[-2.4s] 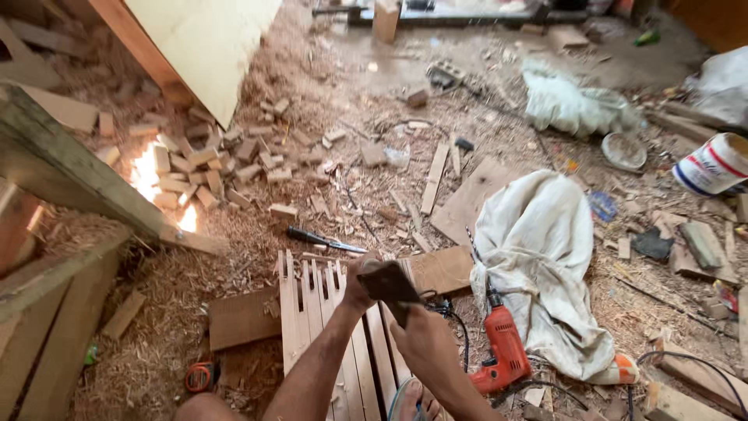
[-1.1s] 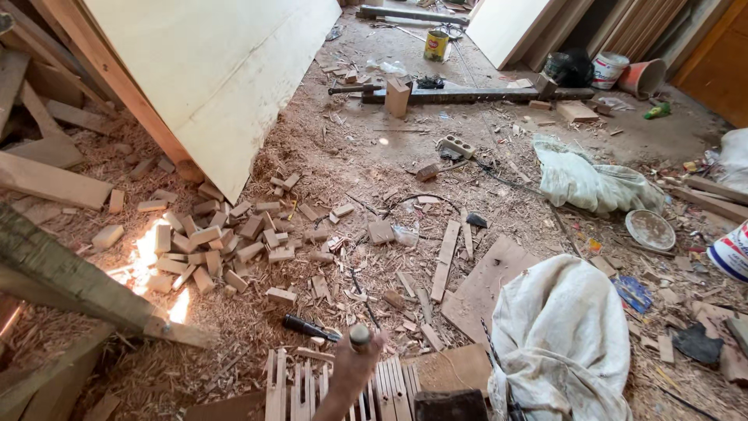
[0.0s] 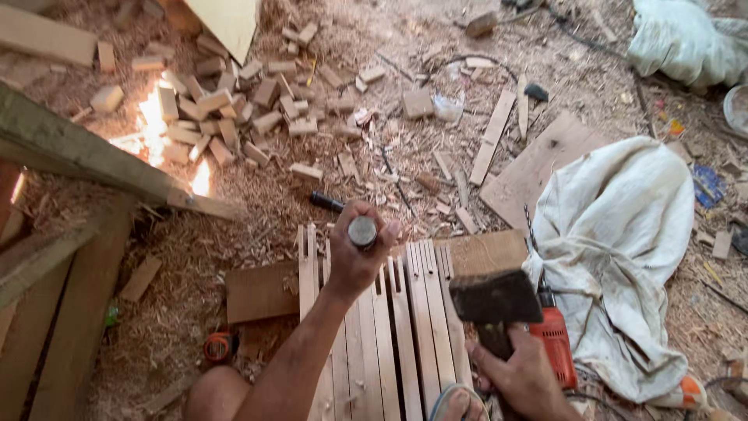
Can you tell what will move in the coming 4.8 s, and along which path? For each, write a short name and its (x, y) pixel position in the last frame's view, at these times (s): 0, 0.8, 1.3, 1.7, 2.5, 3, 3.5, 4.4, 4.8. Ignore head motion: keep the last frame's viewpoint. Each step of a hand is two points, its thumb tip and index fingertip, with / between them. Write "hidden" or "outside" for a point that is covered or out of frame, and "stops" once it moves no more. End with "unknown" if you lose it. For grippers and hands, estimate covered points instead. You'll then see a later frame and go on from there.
hatchet with dark steel head: (493, 322) (433, 255) (466, 257) (414, 248) (465, 263) (440, 262) (452, 285) (453, 264) (437, 278)
wide chisel with metal-capped handle: (362, 236) (389, 242) (403, 245) (405, 243) (410, 239) hidden hidden (404, 207) (406, 219)
left hand: (397, 227)/(382, 229) (430, 243)/(430, 241) (427, 236)/(427, 229) (435, 241)/(435, 235) (433, 230)/(431, 230) (438, 252)/(438, 241) (443, 254)/(442, 250) (433, 205)/(427, 215) (439, 262)/(439, 262)
right hand: (475, 348)/(487, 343) (434, 274)/(444, 273) (455, 280)/(466, 265) (404, 261)/(417, 250) (457, 293)/(468, 263) (432, 284)/(445, 273) (452, 310)/(463, 296) (452, 292)/(464, 269) (442, 300)/(458, 294)

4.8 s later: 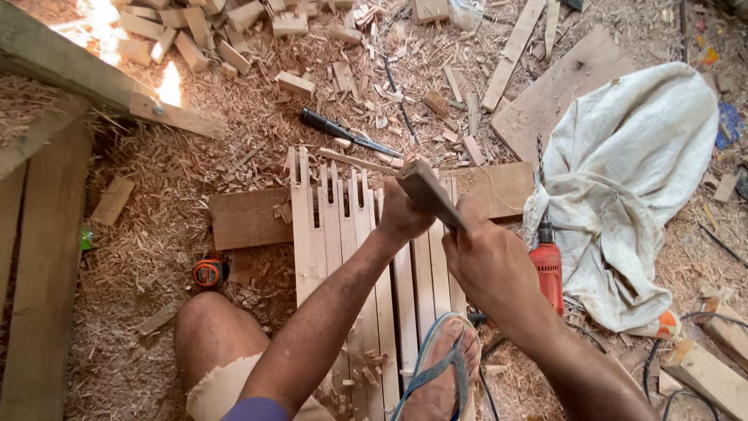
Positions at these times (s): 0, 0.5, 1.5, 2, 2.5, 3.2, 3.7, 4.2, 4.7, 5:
hatchet with dark steel head: (444, 210) (500, 225) (448, 189) (437, 298) (431, 304) (437, 288) (438, 280) (437, 281) (535, 232) (409, 205)
wide chisel with metal-capped handle: (410, 145) (411, 163) (387, 109) (375, 81) (377, 101) stops
narrow chisel with black wood-tipped handle: (351, 137) (351, 137) (351, 137) (351, 137) (336, 158) (332, 86) (391, 166) (388, 177) (393, 180) (395, 202)
left hand: (444, 193)/(444, 193) (440, 162)/(432, 166) (445, 162)/(437, 167) (372, 41)/(376, 55) (330, 113)/(308, 109) (334, 71)/(325, 60) (425, 144)/(406, 159) (427, 160)/(416, 189) (422, 153)/(414, 186) (417, 166)/(409, 177)
right hand: (449, 234)/(465, 228) (470, 237)/(478, 207) (445, 208)/(460, 196) (428, 318)/(433, 320) (425, 321)/(424, 312) (428, 305)/(431, 304) (430, 298)/(434, 296) (429, 299)/(435, 298) (509, 257)/(515, 245) (428, 228)/(430, 202)

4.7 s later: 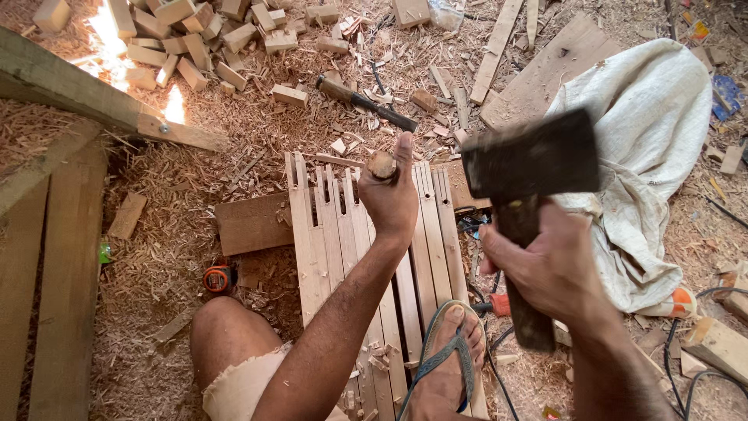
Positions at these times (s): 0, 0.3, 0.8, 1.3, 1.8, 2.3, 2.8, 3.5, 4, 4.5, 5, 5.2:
hatchet with dark steel head: (519, 208) (394, 193) (409, 166) (502, 241) (440, 217) (469, 298) (464, 304) (464, 307) (466, 306) (466, 314) stops
narrow chisel with black wood-tipped handle: (383, 174) (387, 196) (393, 229) (399, 257) (390, 135) (401, 245) (397, 249) (247, 137) (379, 145) (380, 120) (380, 128) (422, 159)
left hand: (406, 143)/(402, 177) (406, 159)/(399, 170) (398, 131)/(405, 138) (434, 248)/(409, 256) (415, 133)/(406, 151) (434, 259)/(417, 263) (417, 279)/(409, 272) (278, 80)/(277, 102) (394, 92)/(391, 110) (401, 98)/(400, 109) (403, 108)/(403, 121) (441, 127)/(434, 139)
right hand: (495, 235)/(501, 224) (414, 213)/(415, 188) (423, 194)/(431, 169) (484, 262)/(495, 262) (434, 249)/(452, 233) (453, 317)/(458, 329) (448, 320)/(453, 326) (448, 323)/(453, 332) (450, 325)/(454, 330) (453, 331)/(457, 338) stops

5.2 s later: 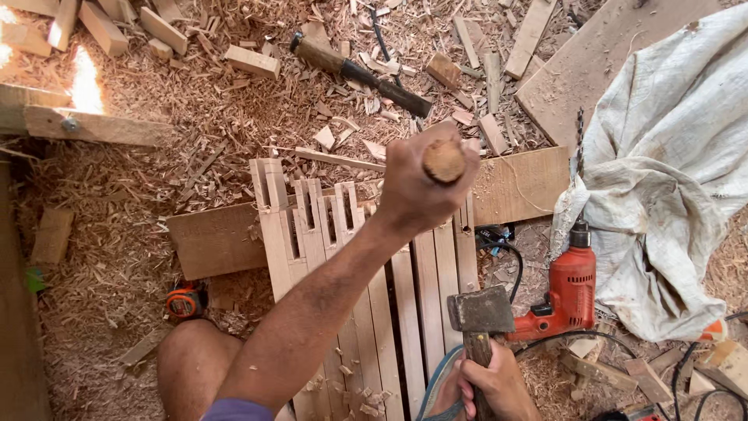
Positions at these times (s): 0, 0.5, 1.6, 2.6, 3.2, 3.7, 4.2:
hatchet with dark steel head: (477, 341) (477, 343) (476, 336) (477, 334) (537, 310) (454, 175) (428, 151)
narrow chisel with black wood-tipped handle: (438, 170) (392, 154) (414, 259) (350, 179) (396, 161) (408, 176) (401, 164)
left hand: (472, 137)/(460, 152) (427, 128)/(424, 148) (446, 231)/(429, 251) (388, 150)/(384, 174) (427, 138)/(425, 154) (442, 159)/(440, 166) (436, 146)/(441, 140)
right hand: (460, 362)/(465, 370) (458, 363)/(463, 368) (458, 358)/(461, 359) (459, 353)/(466, 360) (506, 331)/(513, 326) (462, 230)/(477, 197) (450, 194)/(454, 158)

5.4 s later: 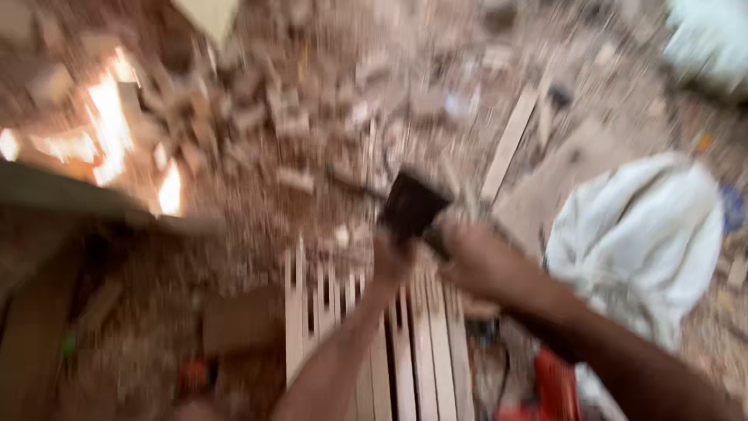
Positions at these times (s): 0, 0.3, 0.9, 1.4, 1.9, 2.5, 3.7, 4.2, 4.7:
hatchet with dark steel head: (425, 226) (436, 151) (416, 211) (414, 210) (419, 213) (526, 347) (420, 171) (425, 178) (427, 193)
narrow chisel with black wood-tipped handle: (394, 234) (392, 227) (397, 226) (395, 227) (398, 235) (350, 291) (393, 224) (390, 225) (388, 227)
left hand: (418, 225)/(421, 219) (413, 202)/(411, 211) (415, 221)/(418, 227) (413, 218)/(413, 226) (415, 227)/(414, 230) (371, 261)/(375, 285) (410, 200)/(411, 212) (404, 205)/(403, 215) (403, 206)/(405, 217)
right hand: (449, 272)/(450, 252) (426, 196)/(436, 176) (428, 248)/(433, 232) (423, 245)/(430, 229) (434, 250)/(436, 245) (505, 373)/(514, 376) (441, 211)/(448, 201) (426, 207)/(434, 193) (447, 230)/(452, 218)

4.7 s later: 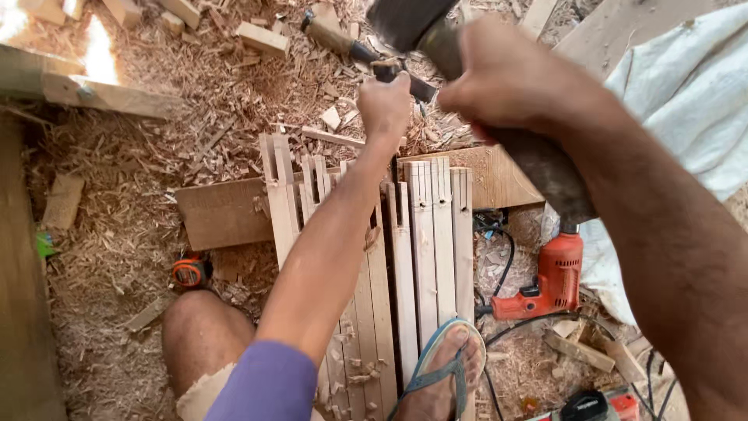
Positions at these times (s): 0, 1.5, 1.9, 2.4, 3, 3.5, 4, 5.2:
hatchet with dark steel head: (442, 47) (499, 268) (478, 295) (479, 293) (480, 296) (515, 296) (445, 215) (453, 26)
narrow chisel with black wood-tipped handle: (388, 105) (386, 91) (410, 113) (356, 161) (399, 149) (405, 171) (397, 193) (393, 118)
left hand: (408, 76)/(410, 91) (400, 88)/(401, 96) (431, 111)/(433, 122) (392, 130)/(390, 144) (425, 131)/(424, 139) (433, 151)/(427, 165) (437, 194)/(439, 185) (415, 55)/(407, 71)
right hand: (467, 101)/(474, 85) (482, 295)/(486, 294) (465, 322)/(470, 327) (464, 319)/(470, 323) (467, 321)/(473, 325) (487, 319)/(491, 332) (456, 251)/(467, 215) (448, 81)/(469, 56)

